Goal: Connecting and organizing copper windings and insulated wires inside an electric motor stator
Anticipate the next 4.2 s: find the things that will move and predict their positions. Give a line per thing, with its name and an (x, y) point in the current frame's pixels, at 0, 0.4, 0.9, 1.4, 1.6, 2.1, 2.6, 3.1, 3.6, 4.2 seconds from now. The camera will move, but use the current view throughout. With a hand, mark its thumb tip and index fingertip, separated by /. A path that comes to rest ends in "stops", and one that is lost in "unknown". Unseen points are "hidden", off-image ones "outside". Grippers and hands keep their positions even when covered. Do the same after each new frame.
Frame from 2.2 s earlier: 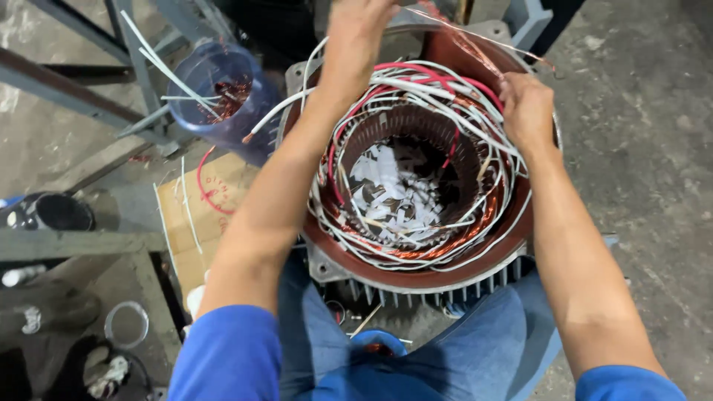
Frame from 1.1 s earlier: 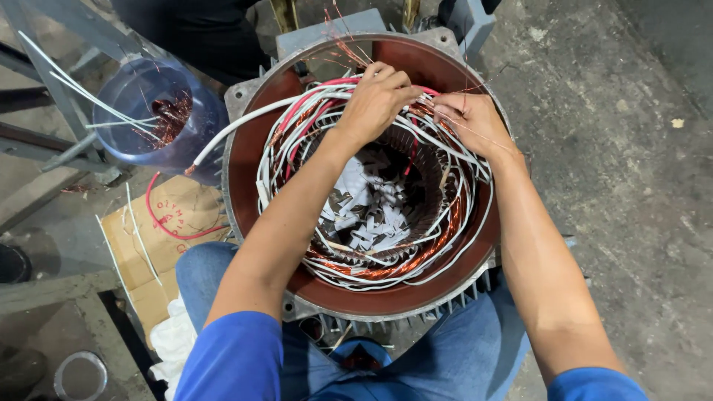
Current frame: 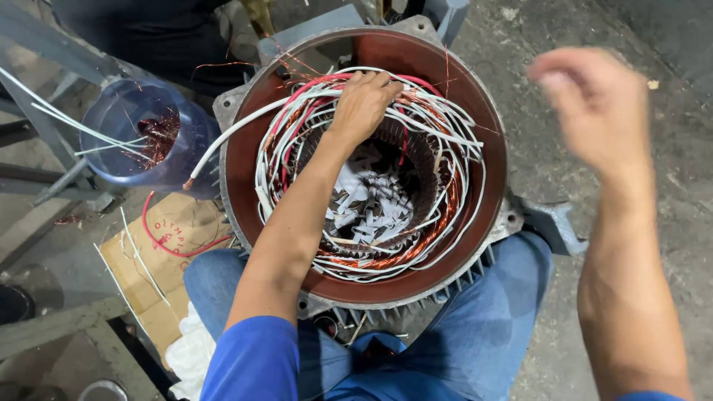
twisted copper lead bundle with white sleeves: (384, 91) (385, 95) (385, 91) (391, 96) (394, 95) (401, 93) (415, 82) (456, 54) (439, 66) (384, 63)
thin copper lead with white sleeve: (418, 102) (417, 102) (424, 91) (417, 100) (412, 101) (410, 101) (409, 94) (375, 242) (371, 250) (371, 250)
left hand: (392, 92)/(396, 91) (399, 99)/(398, 92) (398, 91)/(396, 92) (403, 101)/(399, 96) (400, 100)/(398, 96) (398, 107)/(397, 101) (388, 89)/(400, 78) (359, 194)/(382, 182) (353, 183)/(365, 168) (382, 94)/(378, 87)
right hand: (541, 85)/(532, 70) (441, 106)/(435, 106) (445, 105)/(453, 83) (422, 96)/(421, 97) (417, 102)/(417, 97) (421, 103)/(416, 104) (418, 115)/(418, 83) (549, 253)/(503, 251) (436, 91)/(447, 69) (423, 101)/(416, 96)

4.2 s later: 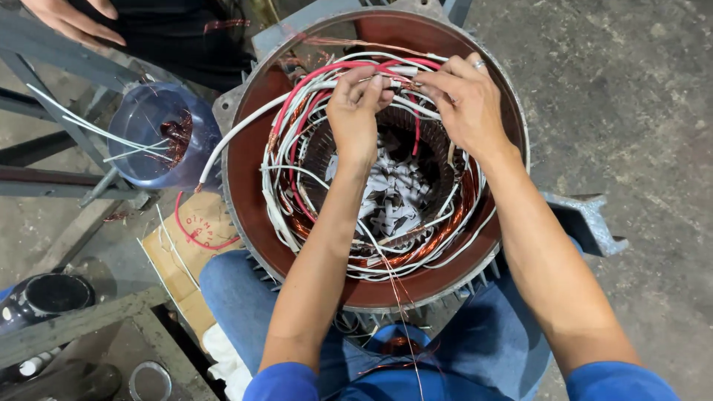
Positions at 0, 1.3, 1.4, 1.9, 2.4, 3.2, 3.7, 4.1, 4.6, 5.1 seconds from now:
twisted copper lead bundle with white sleeves: (373, 47) (430, 36) stops
left hand: (381, 80)/(377, 72) (357, 114)/(371, 110) (361, 112)/(373, 104) (362, 115)/(374, 118) (376, 138)/(376, 124) (350, 91)/(367, 81) (370, 117)/(361, 108) (344, 112)/(355, 100) (371, 115)/(354, 107) (400, 108)/(396, 111)
right hand: (425, 84)/(417, 78) (418, 110)/(406, 107) (417, 111)/(406, 109) (405, 129)/(411, 127) (408, 123)/(414, 121) (414, 106)/(414, 103) (416, 106)/(418, 104) (416, 99)/(414, 98) stops

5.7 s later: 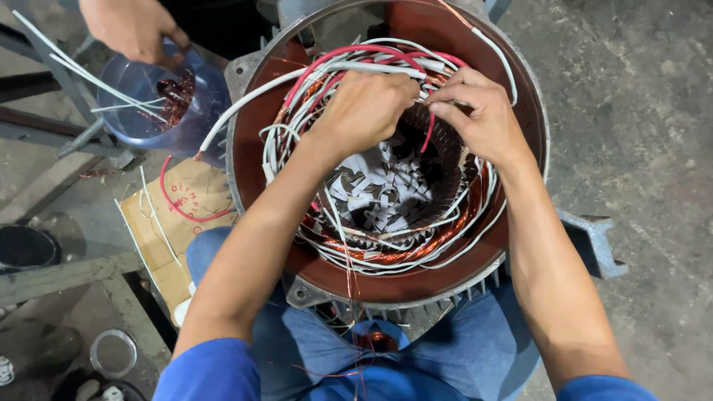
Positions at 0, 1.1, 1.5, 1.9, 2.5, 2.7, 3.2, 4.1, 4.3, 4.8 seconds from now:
twisted copper lead bundle with white sleeves: (474, 29) (474, 29) (475, 44) (417, 37) (436, 58) (430, 64) (422, 65) (406, 59) (402, 64) (412, 47)
left hand: (379, 100)/(393, 112) (421, 95)/(417, 97) (453, 26)/(465, 11) (467, 55)/(466, 56) (445, 77)/(444, 81) (440, 76)/(436, 79) (447, 74)/(440, 74) (454, 73)/(448, 75) (450, 73)/(443, 79) (456, 61)/(455, 71)
right hand: (429, 107)/(425, 103) (433, 100)/(430, 100) (483, 59)/(480, 54) (466, 73)/(462, 65) (467, 78)/(462, 74) (468, 81)/(463, 79) (456, 82)/(454, 68) (462, 87)/(453, 78) (460, 81)/(452, 73) (465, 72)/(465, 76)

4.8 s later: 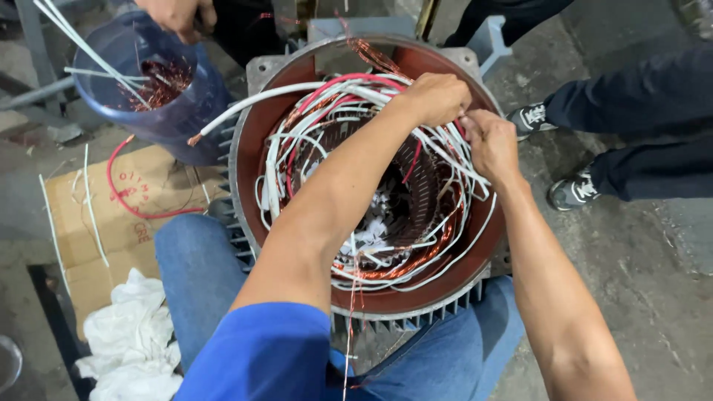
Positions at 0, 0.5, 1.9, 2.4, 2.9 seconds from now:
twisted copper lead bundle with white sleeves: (429, 89) (467, 97) hidden hidden hidden
left hand: (457, 110)/(455, 118) (205, 168)/(215, 153) (207, 379)/(194, 372) outside outside
right hand: (464, 120)/(463, 123) (468, 123)/(478, 91) (514, 362)/(517, 379) unknown

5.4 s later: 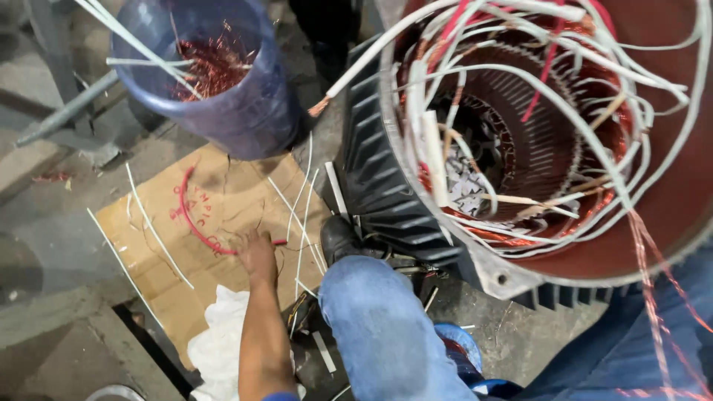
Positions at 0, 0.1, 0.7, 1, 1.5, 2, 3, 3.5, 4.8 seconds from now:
red insulated cable: (194, 229) (204, 238) outside outside outside outside (479, 8) (455, 13) (465, 35)
thin copper lead with white sleeve: (631, 209) (631, 209) (631, 209) (631, 209) (631, 209) (631, 209) (618, 27) (611, 11) (598, 51)

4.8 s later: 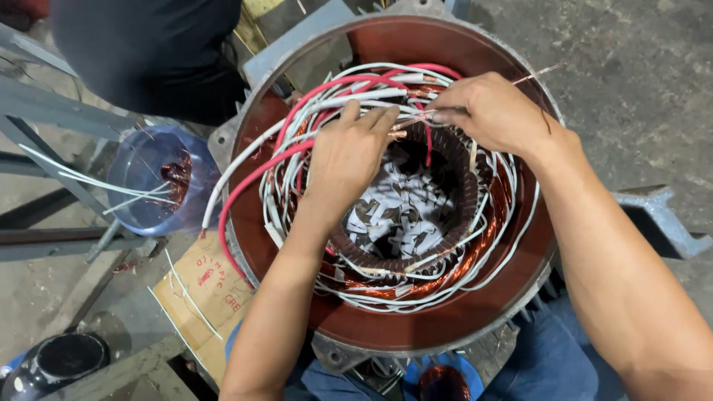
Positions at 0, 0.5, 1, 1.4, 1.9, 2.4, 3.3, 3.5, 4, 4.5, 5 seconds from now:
left hand: (386, 128)/(392, 106) (372, 127)/(379, 114) (368, 127)/(377, 117) (366, 124)/(370, 113) (361, 124)/(370, 115) (369, 123)/(381, 111) (367, 123)/(376, 108) (370, 123)/(375, 109) (360, 125)/(368, 119) (361, 127)/(369, 122) (361, 131)/(372, 117)
right hand: (431, 121)/(427, 113) (430, 123)/(431, 103) (426, 114)/(424, 104) (436, 115)/(430, 101) (445, 108)/(427, 95) (443, 111)/(436, 100) (436, 105)/(430, 99) (434, 105)/(426, 97) (433, 107)/(420, 98) (435, 105)/(426, 99) (435, 105)/(426, 96)

